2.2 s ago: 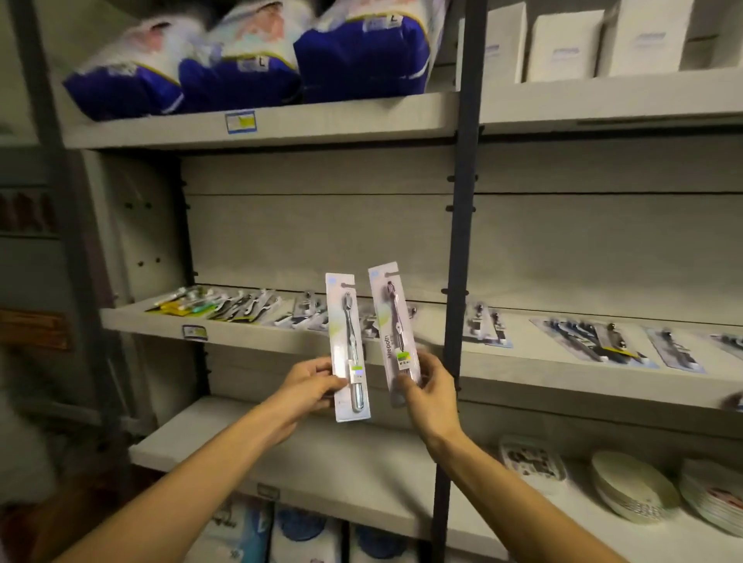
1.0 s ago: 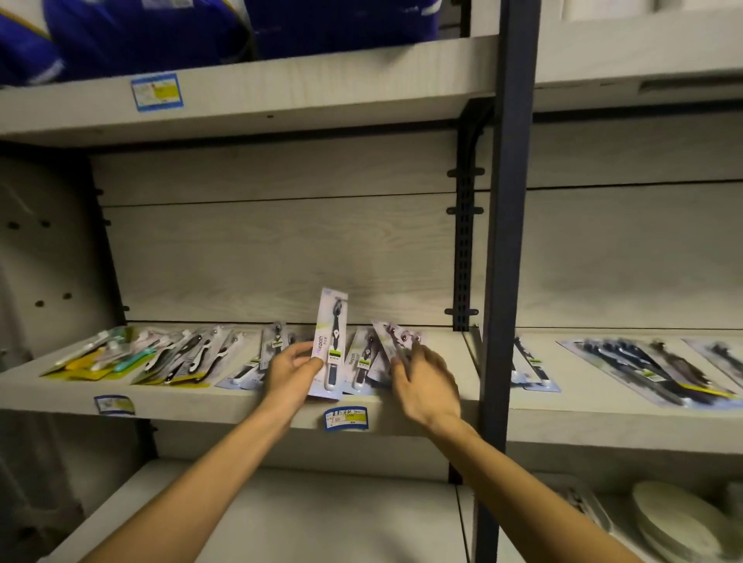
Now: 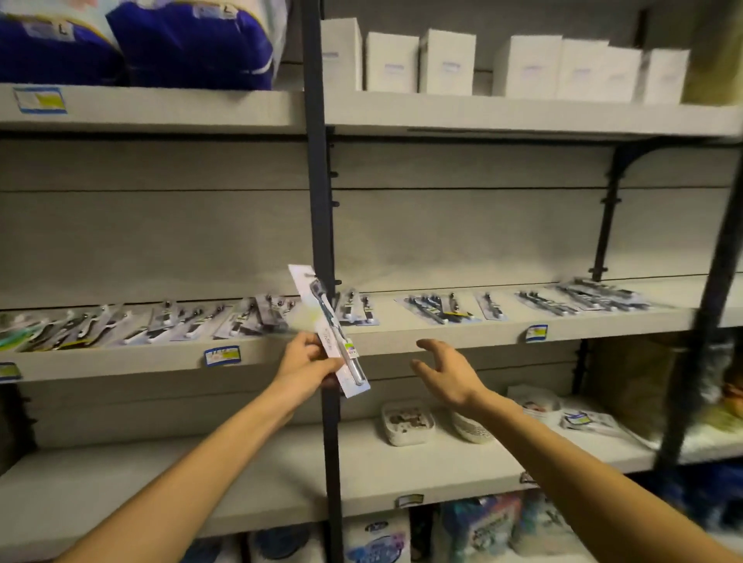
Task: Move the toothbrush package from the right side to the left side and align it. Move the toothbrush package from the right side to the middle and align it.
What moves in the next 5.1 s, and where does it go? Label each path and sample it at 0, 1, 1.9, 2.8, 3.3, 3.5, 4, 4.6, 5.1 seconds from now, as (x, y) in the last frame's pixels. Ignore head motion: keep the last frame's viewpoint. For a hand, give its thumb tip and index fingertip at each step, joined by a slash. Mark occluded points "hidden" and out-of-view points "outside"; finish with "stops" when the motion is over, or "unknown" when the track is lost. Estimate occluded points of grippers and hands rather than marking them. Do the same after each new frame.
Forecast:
green toothbrush package: (329, 330) (419, 306) (426, 306) (433, 305) stops
yellow-edged toothbrush package: (454, 305) (454, 305) (462, 301) (487, 282) (375, 277) (301, 305) (178, 323) (185, 296) (117, 305)
left hand: (340, 364)/(331, 347) (420, 308)/(413, 300) (430, 308)/(427, 303) (427, 320)/(429, 308) (308, 348)/(310, 319) (229, 357)/(210, 319) (102, 383)/(75, 357) (153, 336)/(144, 315) (73, 328)/(62, 311)
right hand: (417, 361)/(422, 341) (463, 295)/(470, 298) (461, 302)/(473, 313) (486, 291)/(493, 289) (384, 305)/(391, 280) (314, 333)/(323, 304) (187, 347)/(197, 325) (191, 314)/(202, 303) (120, 306)/(135, 304)

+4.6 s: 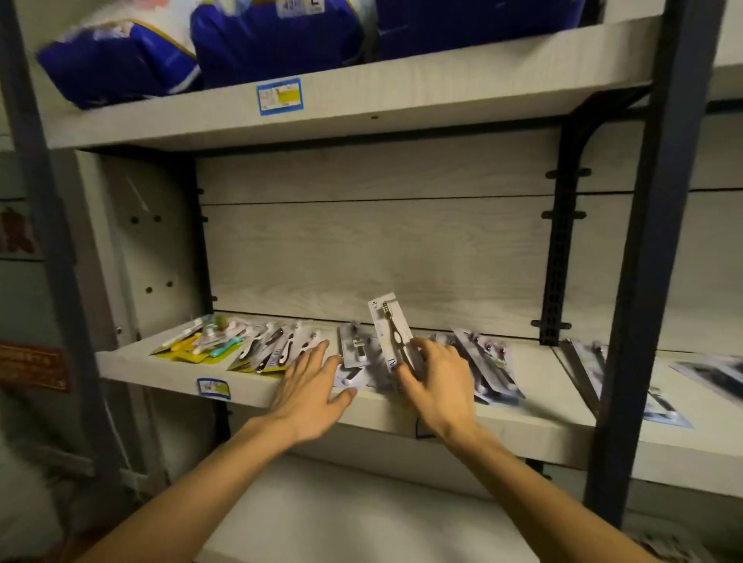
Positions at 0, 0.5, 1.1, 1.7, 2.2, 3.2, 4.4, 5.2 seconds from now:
yellow-edged toothbrush package: (396, 339) (318, 335) (278, 342) (265, 345) (265, 345) (265, 345) hidden hidden
dark green toothbrush package: (645, 385) (645, 385) (645, 385) (645, 385) (645, 385) (645, 385) (645, 385) (663, 389)
left hand: (355, 383)/(343, 351) (276, 355)/(267, 332) (257, 338)/(251, 327) (340, 360)/(340, 339) (445, 384)/(440, 352) (490, 415)/(478, 378) (717, 417)/(676, 367) (673, 411)/(625, 367)
right hand: (399, 363)/(409, 346) (321, 337)/(332, 334) (291, 323)/(292, 343) (378, 359)/(382, 351) (486, 385)/(507, 362) (525, 451)/(528, 412) outside/(742, 398) (702, 420)/(703, 410)

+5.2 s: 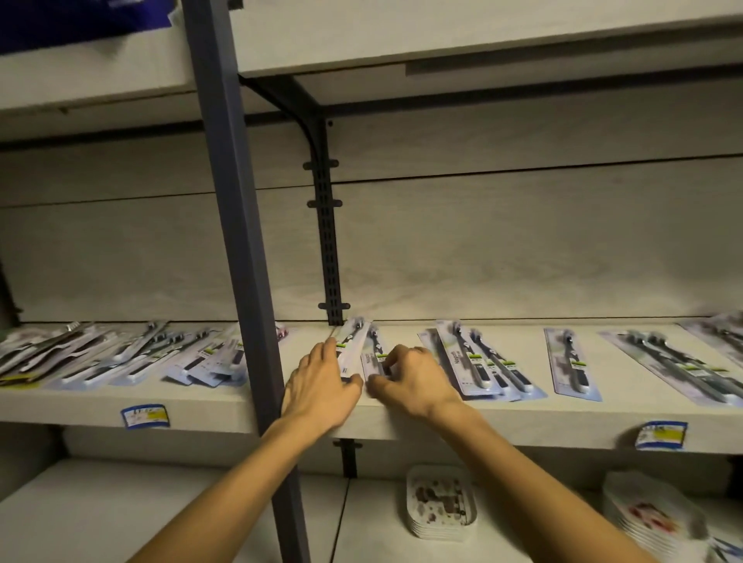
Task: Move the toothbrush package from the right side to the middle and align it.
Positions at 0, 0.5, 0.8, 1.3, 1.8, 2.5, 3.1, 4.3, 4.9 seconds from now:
dark green toothbrush package: (376, 354) (383, 356) (383, 355) (383, 346) (428, 326) (496, 337) (487, 347) (478, 318) (474, 332)
green toothbrush package: (351, 345) (349, 346) (349, 345) (345, 338) (356, 338) (419, 343) (419, 345) (462, 360) (462, 360)
white-handled green toothbrush package: hidden hidden hidden hidden hidden (318, 354) (318, 354) (318, 354) (391, 306)
left hand: (357, 372)/(335, 338) (360, 361)/(341, 341) (356, 363)/(340, 346) (348, 359)/(338, 328) (335, 348)/(338, 327) (397, 364)/(400, 345) (400, 370)/(403, 352) (380, 337)/(372, 319) (369, 315)/(374, 312)
right hand: (371, 377)/(390, 368) (397, 363)/(406, 373) (391, 367)/(403, 376) (403, 350)/(403, 356) (457, 346)/(452, 343) (522, 350)/(523, 341) (513, 357)/(506, 355) (483, 329)/(499, 322) (492, 348)/(494, 332)

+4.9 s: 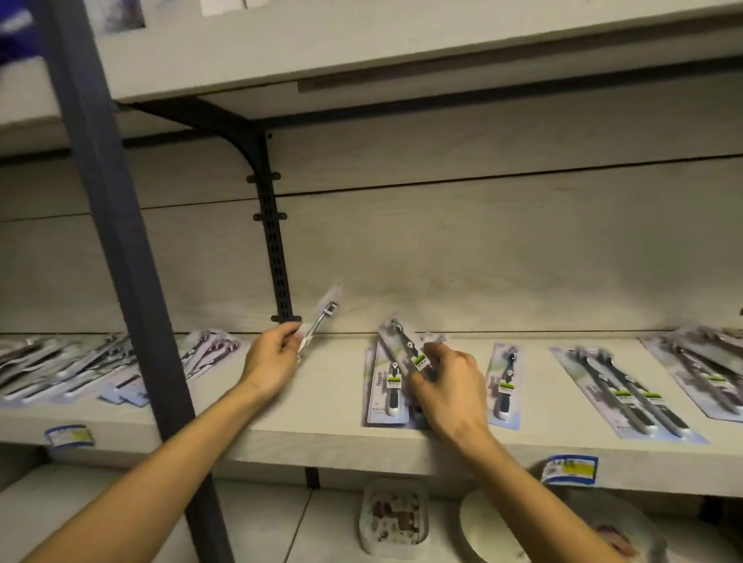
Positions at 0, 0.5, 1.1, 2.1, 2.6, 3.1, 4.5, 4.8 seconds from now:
dark green toothbrush package: (407, 349) (414, 327) (448, 318) (439, 372) (439, 372) (439, 372) hidden hidden
white-handled green toothbrush package: (318, 324) (346, 346) (348, 345) (408, 373) (408, 373) (394, 377) hidden (359, 379)
bunch of dark toothbrush packages: (625, 391) (625, 391) (625, 391) (625, 391) (625, 391) (625, 391) (625, 391) (576, 370)
left hand: (299, 333)/(307, 329) (334, 349)/(336, 339) (344, 345)/(346, 333) (569, 371)/(562, 347) (468, 333)/(470, 327) (411, 361)/(391, 351) (395, 362)/(384, 352) (490, 377)/(479, 346)
right hand: (414, 369)/(422, 351) (425, 349)/(434, 329) (454, 351)/(471, 327) (639, 379)/(644, 380) (585, 380)/(630, 384) (485, 372)/(511, 356) (447, 378)/(462, 356) (560, 386)/(578, 353)

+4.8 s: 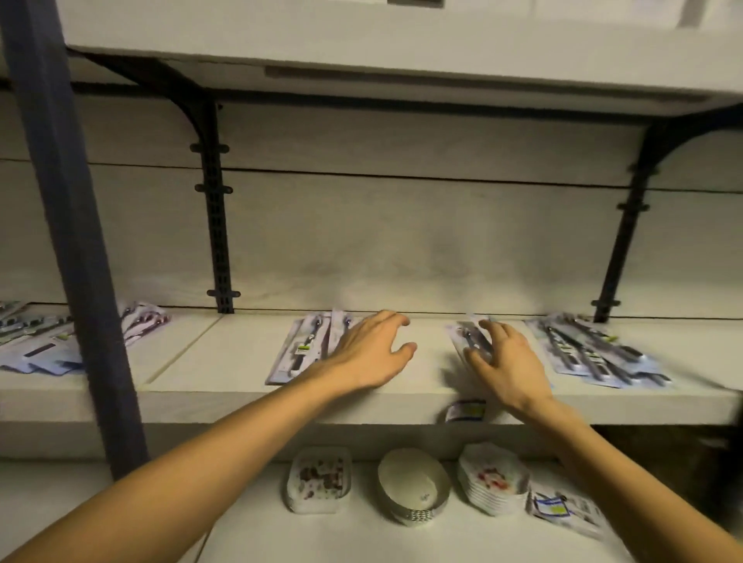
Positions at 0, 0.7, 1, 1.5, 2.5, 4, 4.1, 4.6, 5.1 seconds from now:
bunch of pale toothbrush packages: hidden (480, 351) (483, 350) (477, 348) (462, 348) (470, 340) (473, 340) (469, 338) (452, 317)
bunch of dark toothbrush packages: (478, 340) (510, 344) (512, 344) (505, 344) (506, 343) (529, 343) (526, 341) (530, 337) (521, 319)
left hand: (415, 342)/(407, 319) (492, 351)/(475, 334) (492, 348)/(474, 342) (488, 369)/(468, 352) (468, 358)/(443, 349) (470, 358)/(441, 354) (469, 361)/(440, 351) (465, 364)/(430, 338) (452, 350)/(429, 327)
right hand: (466, 350)/(481, 326) (504, 368)/(524, 364) (503, 376)/(522, 365) (504, 360)/(523, 347) (548, 358)/(553, 366) (523, 358)/(541, 370) (519, 352)/(537, 370) (526, 343)/(546, 351) (541, 347)/(542, 329)

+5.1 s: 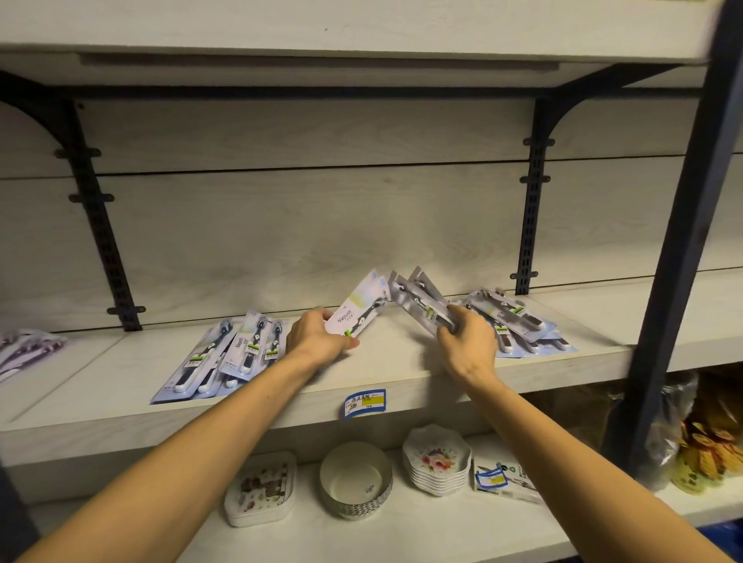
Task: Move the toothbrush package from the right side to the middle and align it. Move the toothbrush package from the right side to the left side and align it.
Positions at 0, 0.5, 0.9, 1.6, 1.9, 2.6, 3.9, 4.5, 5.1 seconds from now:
bunch of pale toothbrush packages: (358, 308) (266, 298) (6, 374) outside outside outside outside outside outside
bunch of dark toothbrush packages: (423, 302) (344, 300) (99, 400) outside outside outside outside stops
left hand: (358, 341)/(336, 321) (272, 343)/(245, 326) (33, 449)/(6, 416) outside outside outside outside outside outside
right hand: (442, 327)/(445, 309) (380, 332)/(395, 307) (187, 430)/(227, 389) outside outside outside outside outside outside/(24, 359)

